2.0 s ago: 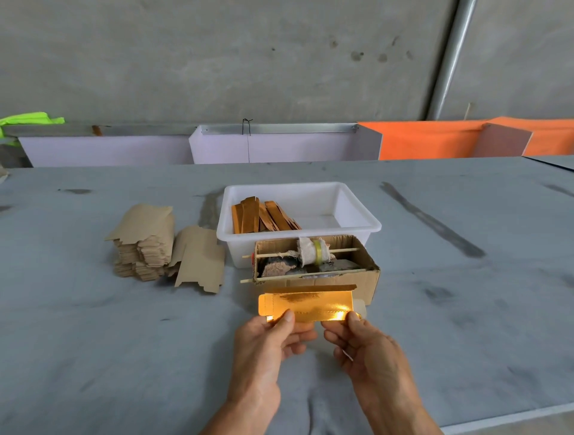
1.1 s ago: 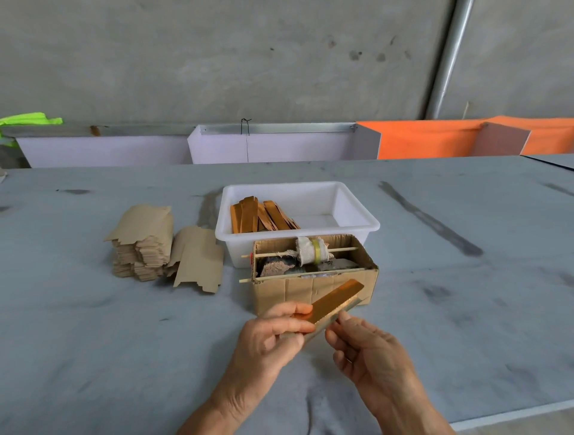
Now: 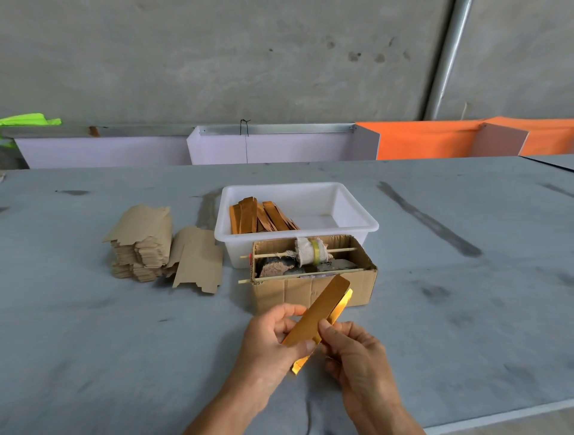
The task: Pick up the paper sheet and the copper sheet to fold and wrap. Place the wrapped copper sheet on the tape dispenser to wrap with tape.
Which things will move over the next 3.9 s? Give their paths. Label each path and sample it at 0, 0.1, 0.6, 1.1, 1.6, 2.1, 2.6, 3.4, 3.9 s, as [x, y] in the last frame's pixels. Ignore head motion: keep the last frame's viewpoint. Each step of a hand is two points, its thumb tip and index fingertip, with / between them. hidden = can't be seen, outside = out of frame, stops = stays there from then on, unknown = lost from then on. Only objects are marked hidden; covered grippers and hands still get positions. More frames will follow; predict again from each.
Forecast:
folded copper foil sheet: [318, 321] [318, 323] [303, 305] [296, 297] [296, 297] [295, 297] [302, 298] stops
left hand: [316, 347]/[311, 312] [308, 349]/[310, 313] [301, 319]/[293, 310] [291, 306]/[279, 298] [290, 305]/[282, 299] [290, 305]/[282, 298] [298, 307]/[290, 299] stops
right hand: [315, 324]/[325, 338] [321, 320]/[331, 333] [320, 312]/[328, 317] [325, 250]/[326, 257] [313, 265]/[325, 258] [315, 259]/[328, 247] [323, 264]/[331, 248] [328, 280]/[344, 260] [329, 285]/[348, 270]

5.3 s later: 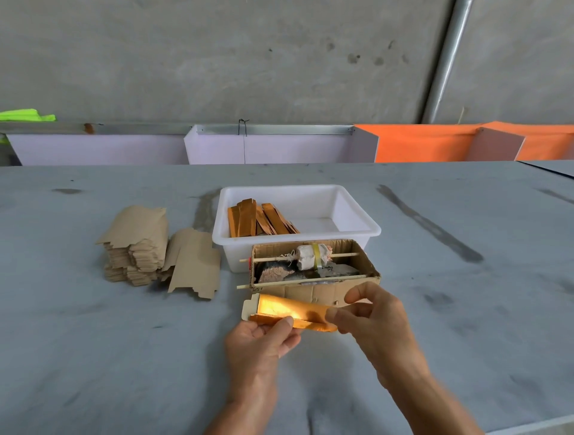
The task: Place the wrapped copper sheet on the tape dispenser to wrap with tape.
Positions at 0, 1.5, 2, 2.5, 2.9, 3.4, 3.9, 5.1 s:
folded copper foil sheet: [291, 312] [282, 314] [280, 317] [275, 326] [280, 318] [287, 315] [298, 317] [301, 317]
left hand: [291, 319]/[285, 318] [288, 321]/[282, 317] [286, 323]/[288, 318] [293, 326]/[282, 319] [288, 315]/[277, 313] [296, 313]/[280, 301] [304, 319]/[289, 313] [303, 324]/[298, 324]
right hand: [324, 311]/[341, 303] [294, 327]/[296, 316] [292, 331]/[290, 317] [293, 341]/[288, 313] [284, 339]/[307, 318] [289, 335]/[306, 323] [297, 336]/[308, 322] [340, 306]/[320, 320]

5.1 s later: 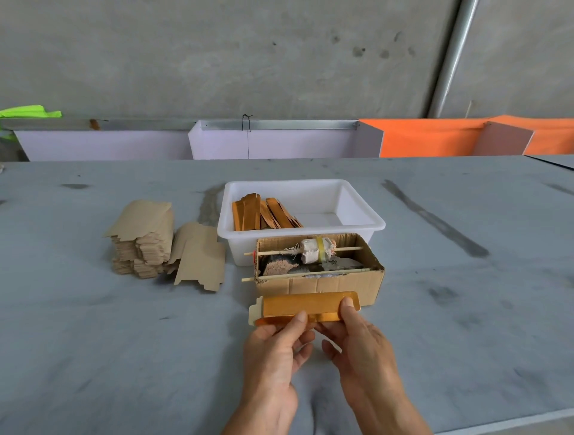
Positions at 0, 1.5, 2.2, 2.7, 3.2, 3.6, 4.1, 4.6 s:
folded copper foil sheet: [305, 307] [326, 311] [330, 303] [326, 302] [321, 311] [304, 262] [266, 194] [240, 211]
left hand: [307, 314]/[302, 314] [326, 356]/[308, 319] [338, 335]/[319, 301] [324, 342]/[308, 298] [300, 324]/[291, 317] [287, 288]/[284, 273] [250, 214]/[243, 207] [221, 236]/[216, 217]
right hand: [344, 297]/[324, 310] [320, 309]/[321, 315] [323, 324]/[310, 295] [328, 308]/[316, 303] [327, 302]/[321, 310] [309, 245]/[307, 251] [267, 204]/[270, 201] [253, 194]/[252, 199]

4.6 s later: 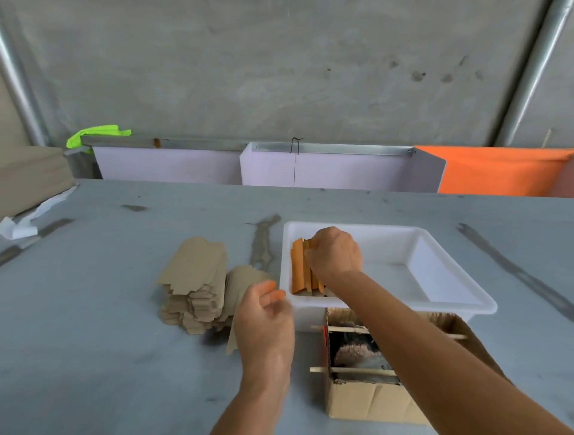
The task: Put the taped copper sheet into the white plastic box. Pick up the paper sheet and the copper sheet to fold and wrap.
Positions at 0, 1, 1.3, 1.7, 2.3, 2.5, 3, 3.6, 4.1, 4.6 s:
copper sheet with brown paper back: [240, 292] [259, 304] [284, 306] [344, 360] [380, 434] outside outside outside outside outside
left hand: [282, 303]/[278, 280] [214, 367]/[209, 337] [242, 327]/[215, 307] [313, 362]/[307, 347] outside outside outside outside outside outside/[376, 431]
right hand: [318, 247]/[318, 255] [265, 361]/[248, 361] [299, 304]/[299, 330] [391, 376]/[395, 372] outside outside outside outside outside outside

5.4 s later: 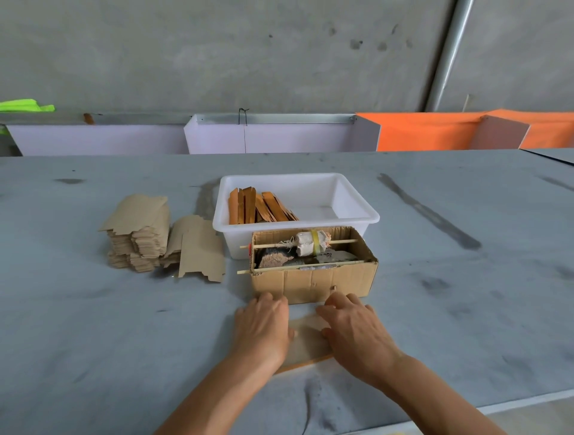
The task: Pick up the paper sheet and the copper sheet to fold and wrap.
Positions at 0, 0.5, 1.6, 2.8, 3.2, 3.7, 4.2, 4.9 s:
copper sheet with brown paper back: [306, 343] [301, 349] [301, 346] [299, 346] [307, 346] [308, 330] [312, 319] [303, 302]
left hand: [295, 318]/[285, 303] [296, 324]/[288, 317] [273, 326]/[284, 331] [249, 358]/[281, 348] [279, 370]/[276, 374] [283, 341]/[276, 334] [284, 319]/[281, 319] [280, 304]/[281, 315]
right hand: [321, 319]/[313, 309] [323, 323]/[307, 310] [325, 325]/[320, 329] [356, 347]/[328, 341] [345, 338]/[327, 332] [339, 335]/[336, 347] [344, 321]/[346, 338] [341, 308]/[338, 317]

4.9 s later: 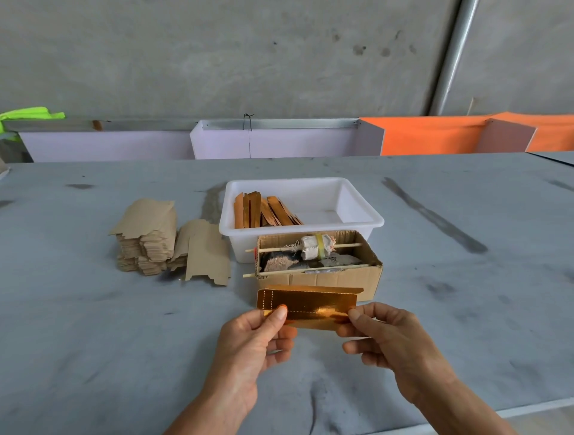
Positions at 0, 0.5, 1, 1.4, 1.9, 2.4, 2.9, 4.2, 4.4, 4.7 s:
copper sheet with brown paper back: [309, 306] [307, 307] [309, 295] [307, 298] [312, 293] [313, 298] [309, 301] [326, 305] [333, 318] [324, 317]
left hand: [286, 307]/[287, 318] [283, 304]/[281, 325] [290, 306]/[287, 312] [287, 312]/[287, 306] [300, 304]/[283, 283] [311, 309]/[297, 292] [305, 314]/[291, 298] [303, 311]/[317, 322] [320, 330]/[317, 328] [315, 335]/[309, 316]
right hand: [346, 311]/[343, 320] [338, 312]/[341, 325] [338, 307]/[341, 308] [336, 310]/[346, 316] [338, 307]/[359, 282] [311, 321]/[317, 301] [322, 317]/[325, 314] [327, 323]/[326, 313] [323, 329]/[316, 320] [333, 328]/[320, 321]

